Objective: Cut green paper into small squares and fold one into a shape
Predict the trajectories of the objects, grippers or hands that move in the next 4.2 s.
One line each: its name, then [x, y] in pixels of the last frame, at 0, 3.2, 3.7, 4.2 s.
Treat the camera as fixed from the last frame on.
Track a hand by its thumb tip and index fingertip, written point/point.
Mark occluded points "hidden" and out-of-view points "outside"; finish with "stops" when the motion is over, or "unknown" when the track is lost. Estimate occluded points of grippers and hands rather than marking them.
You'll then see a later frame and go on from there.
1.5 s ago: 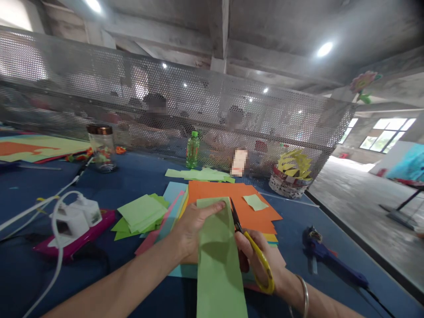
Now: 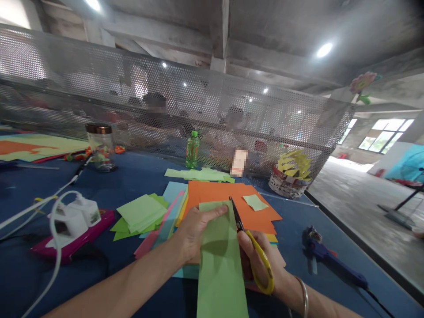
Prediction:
scissors with yellow and red handles: [247, 244] [258, 233] stops
long light green paper strips: [220, 261] hidden [192, 260] hidden
yellow folded paper crown: [294, 164] [302, 156] [265, 204] [271, 230]
right hand: [238, 231]/[245, 263] [304, 154]/[304, 153] [268, 231]/[257, 237] [296, 276]/[279, 263]

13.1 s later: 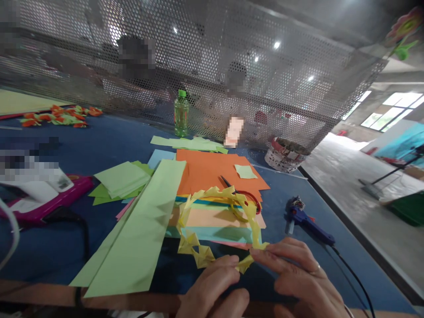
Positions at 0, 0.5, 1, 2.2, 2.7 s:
right hand: [273, 307]/[282, 297] [301, 271]/[296, 267] [299, 267]/[289, 258] [255, 240]/[235, 203] [234, 243]/[217, 200]

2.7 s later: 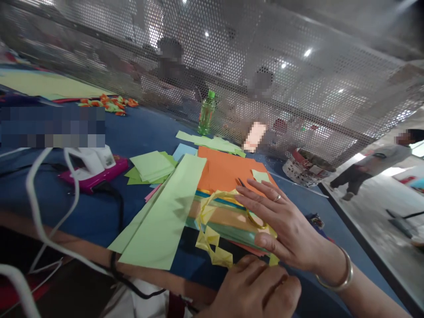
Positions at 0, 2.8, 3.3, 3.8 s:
yellow folded paper crown: [235, 230] hidden [324, 156] [324, 156]

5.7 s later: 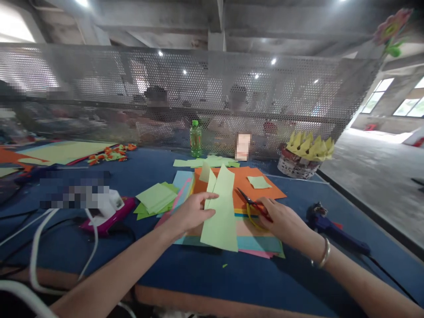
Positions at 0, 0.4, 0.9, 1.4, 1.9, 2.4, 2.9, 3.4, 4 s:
scissors with yellow and red handles: [254, 207] [260, 208] [271, 215] [266, 216] stops
long light green paper strips: hidden [228, 181] [221, 207] [222, 208] [222, 209] [223, 208] [217, 202] stops
right hand: [264, 214]/[259, 207] [270, 216]/[264, 206] [275, 221]/[271, 210] [264, 205]/[259, 199] [230, 193]/[230, 186] [228, 192]/[226, 184] stops

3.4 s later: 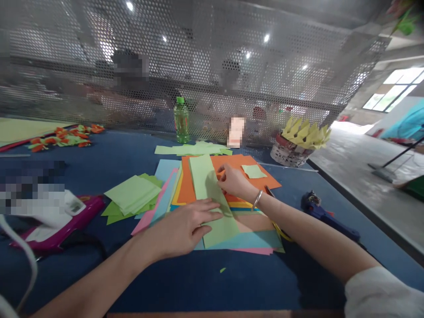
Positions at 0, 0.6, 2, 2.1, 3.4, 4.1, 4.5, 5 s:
small light green paper square: [253, 171] [253, 171] [252, 172] [251, 172] [215, 231] stops
left hand: [209, 226]/[226, 216] [193, 236]/[233, 233] [190, 234]/[230, 231] [190, 234]/[230, 231] [198, 225]/[214, 189] [212, 229]/[217, 192] [215, 230]/[222, 206] [215, 229]/[225, 214]
right hand: [223, 183]/[219, 174] [222, 183]/[218, 174] [252, 179]/[253, 171] [253, 178]/[254, 172] [226, 231]/[217, 219] [229, 234]/[216, 227] [240, 231]/[225, 231] [248, 227]/[226, 229]

